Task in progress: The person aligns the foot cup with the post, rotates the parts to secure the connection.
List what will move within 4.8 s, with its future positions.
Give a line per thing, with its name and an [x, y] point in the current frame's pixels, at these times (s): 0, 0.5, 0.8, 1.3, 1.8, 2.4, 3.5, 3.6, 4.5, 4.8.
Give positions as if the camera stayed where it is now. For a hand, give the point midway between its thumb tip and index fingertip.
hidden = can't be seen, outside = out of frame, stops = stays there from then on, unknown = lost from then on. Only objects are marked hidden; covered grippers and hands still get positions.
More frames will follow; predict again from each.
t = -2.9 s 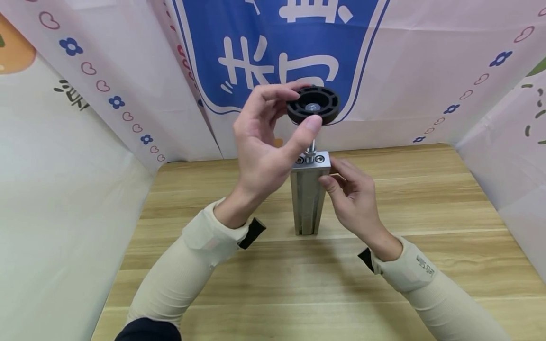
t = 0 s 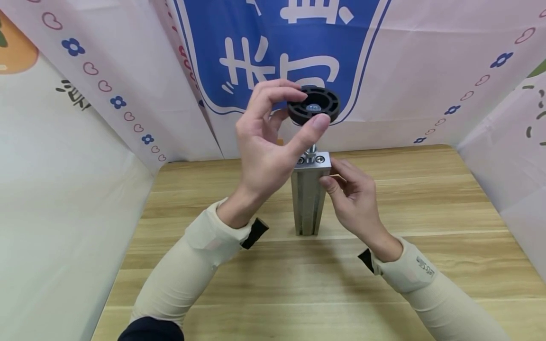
left hand: [303, 110] [295, 100] [289, 105] [300, 109] [301, 107] [290, 110] [293, 108] [293, 108] [307, 109] [302, 105]

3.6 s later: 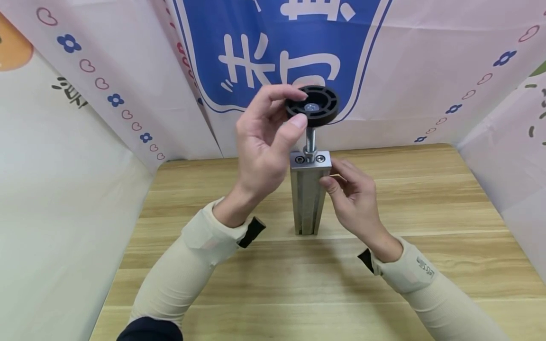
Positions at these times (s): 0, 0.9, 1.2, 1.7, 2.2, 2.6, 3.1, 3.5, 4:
left hand: [293, 108] [308, 108] [303, 104] [289, 107] [284, 102] [286, 104] [303, 110] [306, 108] [293, 103]

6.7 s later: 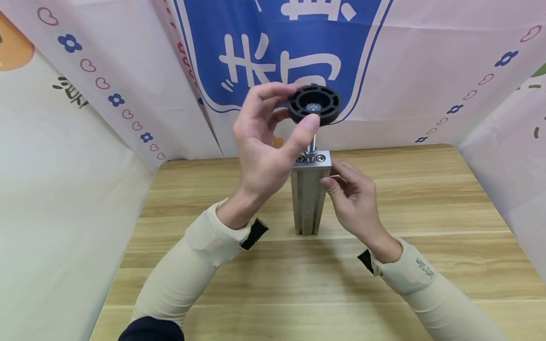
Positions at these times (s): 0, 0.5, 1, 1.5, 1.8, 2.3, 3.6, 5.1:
left hand: [295, 107] [288, 106] [288, 107] [299, 112] [303, 111] [305, 107] [292, 108] [285, 102]

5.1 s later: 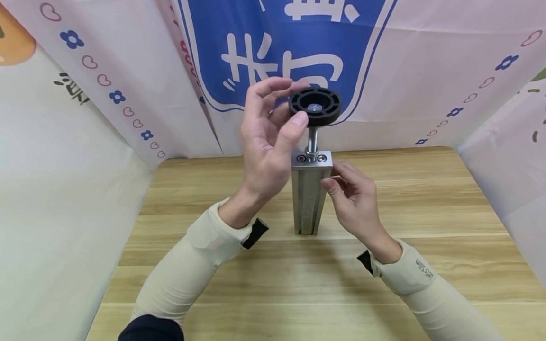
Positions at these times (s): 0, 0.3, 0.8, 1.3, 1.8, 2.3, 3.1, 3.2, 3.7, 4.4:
left hand: [289, 101] [287, 101] [306, 106] [301, 105] [292, 105] [285, 102] [303, 105] [302, 105] [294, 106] [284, 101]

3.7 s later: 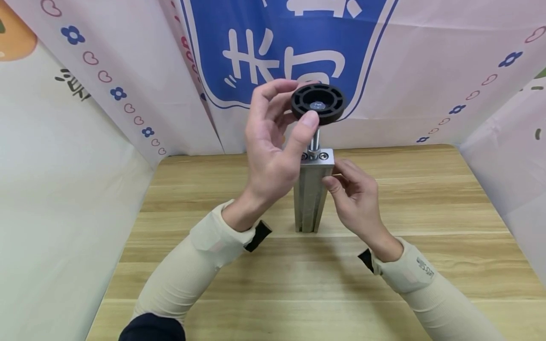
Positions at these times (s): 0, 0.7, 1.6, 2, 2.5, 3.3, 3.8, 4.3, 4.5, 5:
left hand: [297, 102] [286, 96] [293, 97] [307, 99] [297, 100] [291, 99] [307, 102] [298, 100] [294, 100] [299, 100]

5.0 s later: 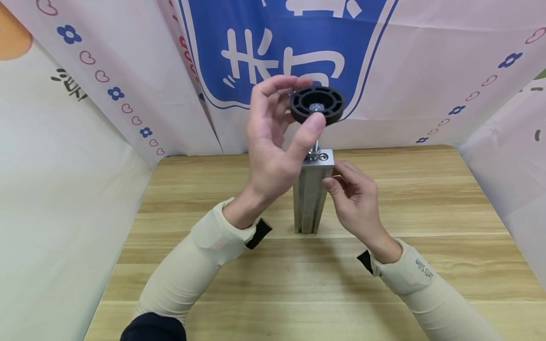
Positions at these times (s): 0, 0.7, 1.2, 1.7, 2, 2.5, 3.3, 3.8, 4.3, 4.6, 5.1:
left hand: [298, 101] [302, 101] [290, 101] [292, 102] [303, 102] [300, 103] [287, 101] [299, 101] [297, 102] [290, 102] [288, 99]

